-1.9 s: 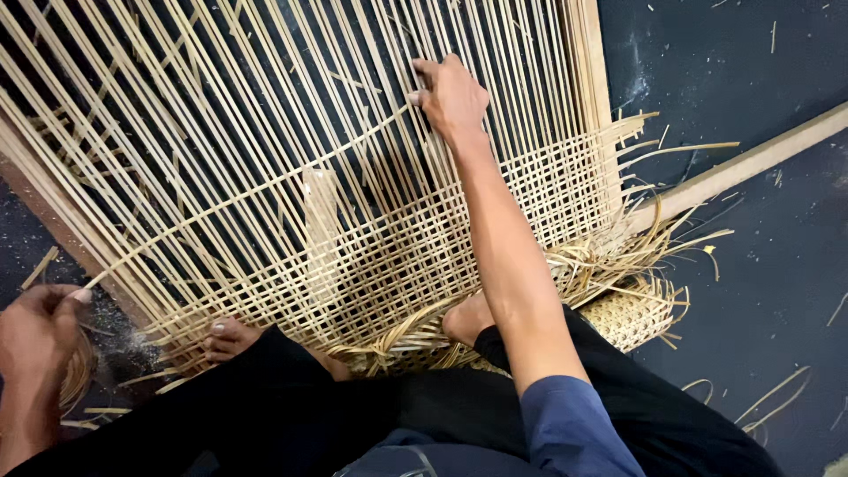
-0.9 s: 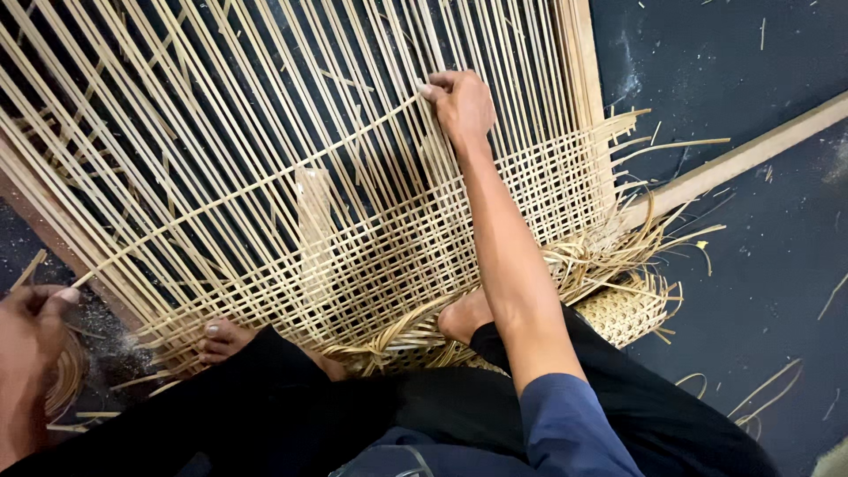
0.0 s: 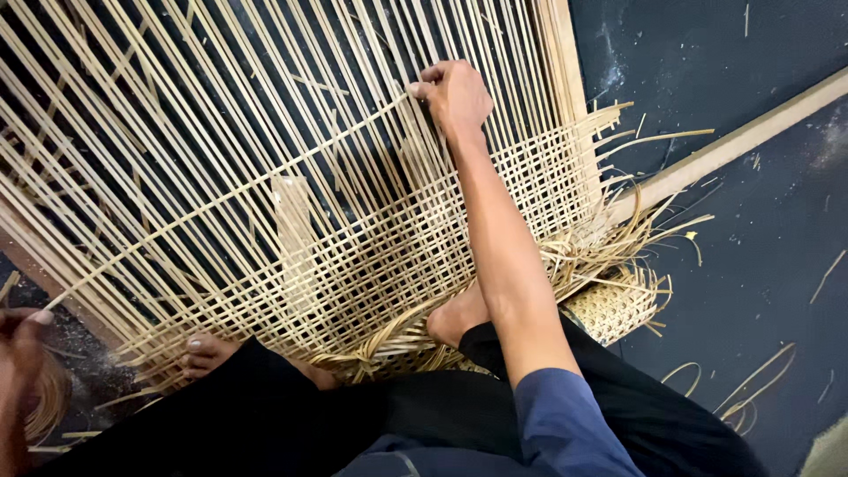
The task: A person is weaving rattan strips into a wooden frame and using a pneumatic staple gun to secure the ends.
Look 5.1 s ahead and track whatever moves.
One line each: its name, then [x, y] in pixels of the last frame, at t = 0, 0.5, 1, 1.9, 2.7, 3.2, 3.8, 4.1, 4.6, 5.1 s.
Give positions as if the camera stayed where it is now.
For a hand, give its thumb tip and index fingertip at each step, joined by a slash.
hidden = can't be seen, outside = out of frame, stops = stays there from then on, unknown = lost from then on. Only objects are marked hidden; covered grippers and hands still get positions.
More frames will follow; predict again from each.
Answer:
long thin rattan strip: [228, 195] [237, 191] [245, 185] [247, 181] [333, 190] [349, 193] [374, 180] [363, 183] [355, 189] [353, 190]
left hand: [44, 313]/[42, 312] [53, 306]/[54, 306] [52, 304]/[56, 305] [40, 292]/[46, 288] [79, 330]/[73, 337] [120, 181]/[117, 177] [532, 142]/[528, 132] [524, 125]/[517, 124] [490, 150]/[487, 156] [494, 140]/[492, 147]
right hand: [414, 85]/[421, 78] [429, 81]/[441, 68] [449, 83]/[459, 77] [458, 88]/[463, 76] [659, 147]/[699, 109] [622, 138]/[622, 92] [620, 88]/[616, 90] [530, 104]/[535, 94] [489, 108]/[487, 102] [499, 101]/[499, 98]

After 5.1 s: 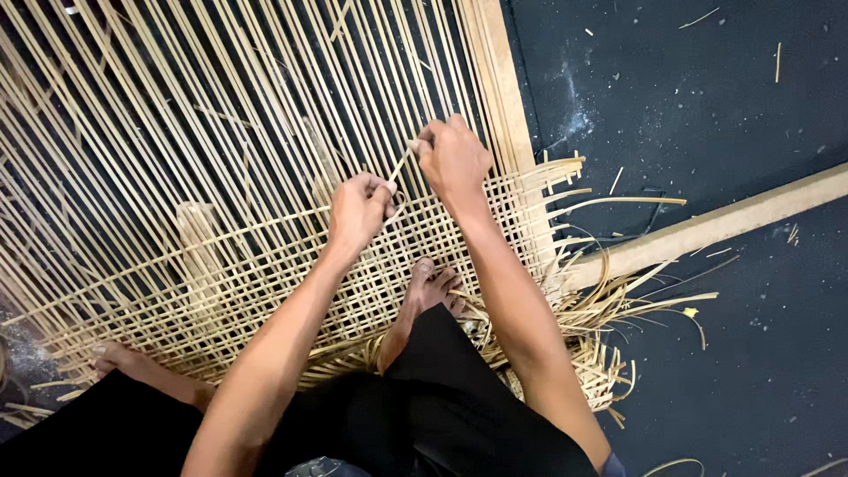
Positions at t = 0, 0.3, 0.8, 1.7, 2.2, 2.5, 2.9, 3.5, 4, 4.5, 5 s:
long thin rattan strip: [268, 223] [268, 221] [273, 221] [274, 221] [272, 221] [272, 221] [270, 219] [273, 221] [278, 219] [310, 212] [303, 212]
left hand: [390, 192]/[394, 197] [393, 187]/[394, 194] [401, 177]/[403, 186] [398, 186]/[402, 192] [406, 179]/[409, 186] [393, 181]/[405, 179] [397, 178]/[397, 178] [401, 176]/[399, 180] [418, 179]/[414, 173] [511, 178]/[516, 140] [507, 166]/[505, 170]
right hand: [418, 146]/[420, 142] [424, 144]/[418, 140] [435, 142]/[438, 138] [448, 128]/[448, 123] [469, 132]/[471, 128] [470, 127]/[474, 132] [479, 115]/[498, 113] [501, 133]/[492, 122] [517, 135]/[513, 140] [557, 135]/[578, 144] [522, 151]/[524, 145]

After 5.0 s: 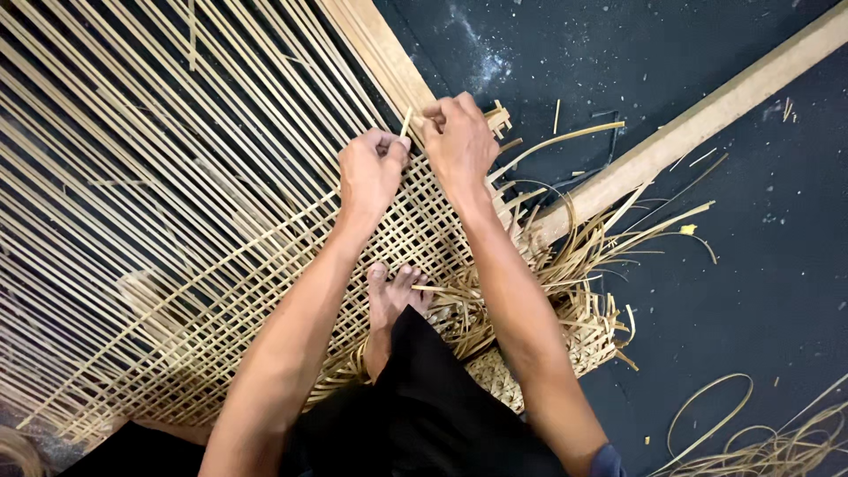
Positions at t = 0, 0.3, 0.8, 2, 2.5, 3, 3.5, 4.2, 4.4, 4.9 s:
long thin rattan strip: [231, 254] [233, 255] [232, 255] [226, 267] [238, 253] [237, 256] [245, 252] [218, 269] stops
left hand: [407, 148]/[409, 152] [409, 142]/[404, 126] [407, 142]/[406, 133] [56, 342]/[46, 315] [204, 334]/[213, 294] [124, 374]/[123, 333] [101, 409]/[100, 363] [72, 450]/[63, 419] [58, 445]/[60, 441] [6, 476]/outside
right hand: [423, 124]/[424, 117] [418, 135]/[419, 128] [426, 130]/[417, 119] [434, 118]/[437, 116] [474, 100]/[505, 82] [464, 144]/[487, 118] [486, 132]/[520, 139] [91, 399]/[88, 397] [20, 445]/[2, 438] [27, 446]/[27, 441]

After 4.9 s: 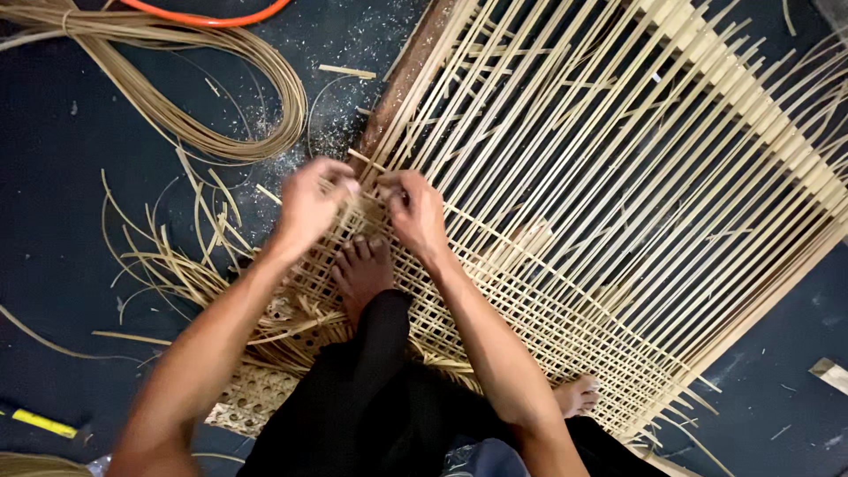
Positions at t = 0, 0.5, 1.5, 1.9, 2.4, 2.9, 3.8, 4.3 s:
long thin rattan strip: [530, 254] [530, 254] [530, 254] [530, 254] [530, 254] [532, 251] [520, 245] [518, 242]
left hand: [360, 194]/[359, 178] [328, 176]/[322, 152] [326, 168]/[334, 138] [331, 188]/[334, 157] [328, 181]/[338, 140] [355, 156]/[355, 157] [318, 174]/[327, 163] [322, 176]/[333, 166]
right hand: [385, 194]/[381, 187] [386, 224]/[383, 204] [383, 226]/[371, 209] [383, 226]/[369, 207] [377, 228]/[358, 207] [390, 201]/[385, 177] [378, 216]/[370, 190] [374, 223]/[366, 190]

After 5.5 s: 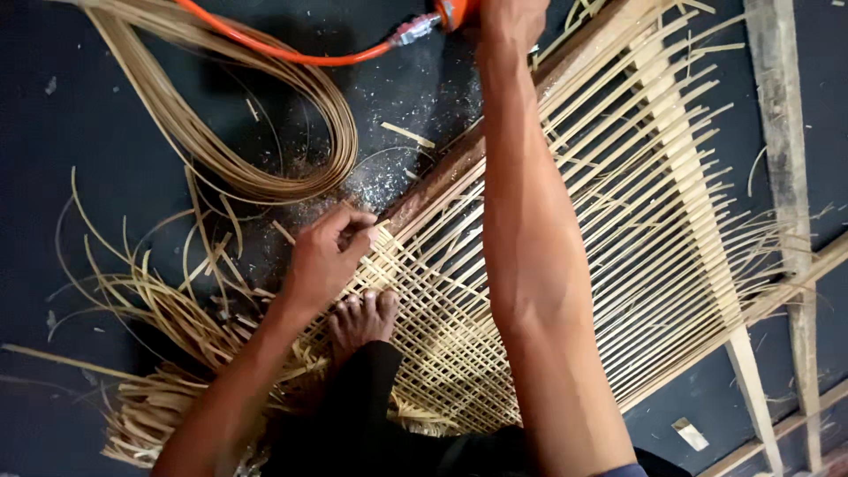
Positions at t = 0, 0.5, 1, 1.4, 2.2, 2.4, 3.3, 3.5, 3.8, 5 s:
long thin rattan strip: [464, 288] [476, 315] [488, 339] [485, 352] [476, 344] [476, 341] [478, 339] [478, 344] [508, 349] [546, 351]
orange pneumatic staple gun: [457, 11] [652, 69] [557, 281] [488, 231] [477, 216] [476, 209] [476, 179] [482, 84] [447, 87] [447, 87]
orange air hose: [285, 53] [337, 148] [442, 179] [535, 83] [548, 69] [556, 65] [523, 93] [549, 34] hidden hidden
left hand: [372, 232]/[371, 219] [370, 261]/[364, 245] [393, 256]/[381, 247] [393, 254]/[375, 245] [386, 256]/[373, 242] [387, 254]/[373, 239] [381, 253]/[357, 225] [358, 255]/[344, 227] [362, 252]/[350, 228] [491, 320]/[495, 309]
right hand: outside [673, 72]/[661, 74] [548, 368]/[530, 329] [496, 278]/[520, 260] [494, 250]/[494, 225] [484, 247]/[497, 218] [458, 231]/[416, 185] [470, 151]/[430, 107] [489, 192]/[495, 173] [575, 402]/[586, 399]

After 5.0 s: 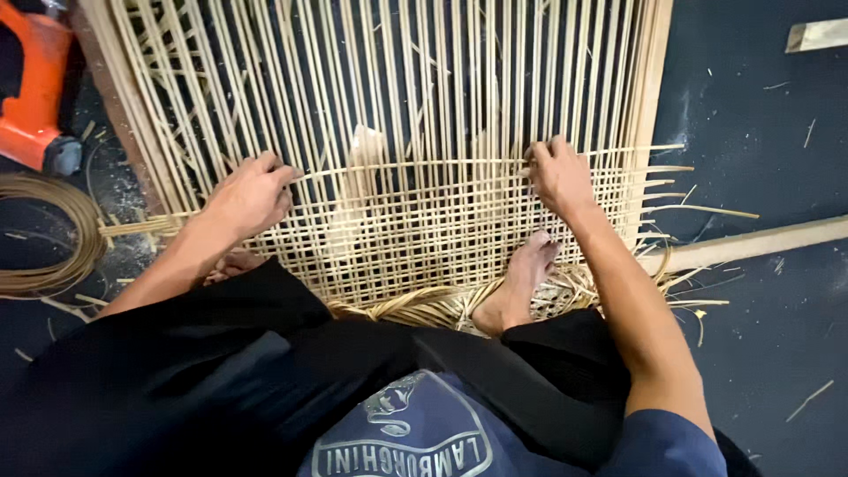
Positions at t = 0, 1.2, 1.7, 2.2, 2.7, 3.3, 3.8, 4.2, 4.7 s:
long thin rattan strip: [417, 163] [387, 173] [405, 169] stops
orange pneumatic staple gun: [29, 93] [29, 93] outside [49, 124] [480, 121] [830, 173] [796, 140] [771, 132] [780, 117]
orange air hose: hidden hidden hidden hidden outside [334, 38] outside outside outside
left hand: [288, 199]/[289, 187] [113, 138]/[109, 129] outside outside [229, 132]/[218, 135] [571, 253]/[554, 249] outside [495, 145]/[486, 146] [309, 250]/[281, 254]
right hand: [528, 171]/[531, 156] [432, 158]/[429, 156] outside [67, 124]/[61, 114] [454, 158]/[446, 148] [818, 177]/[793, 172] [795, 137]/[780, 140] [713, 140]/[701, 142] [540, 193]/[530, 187]

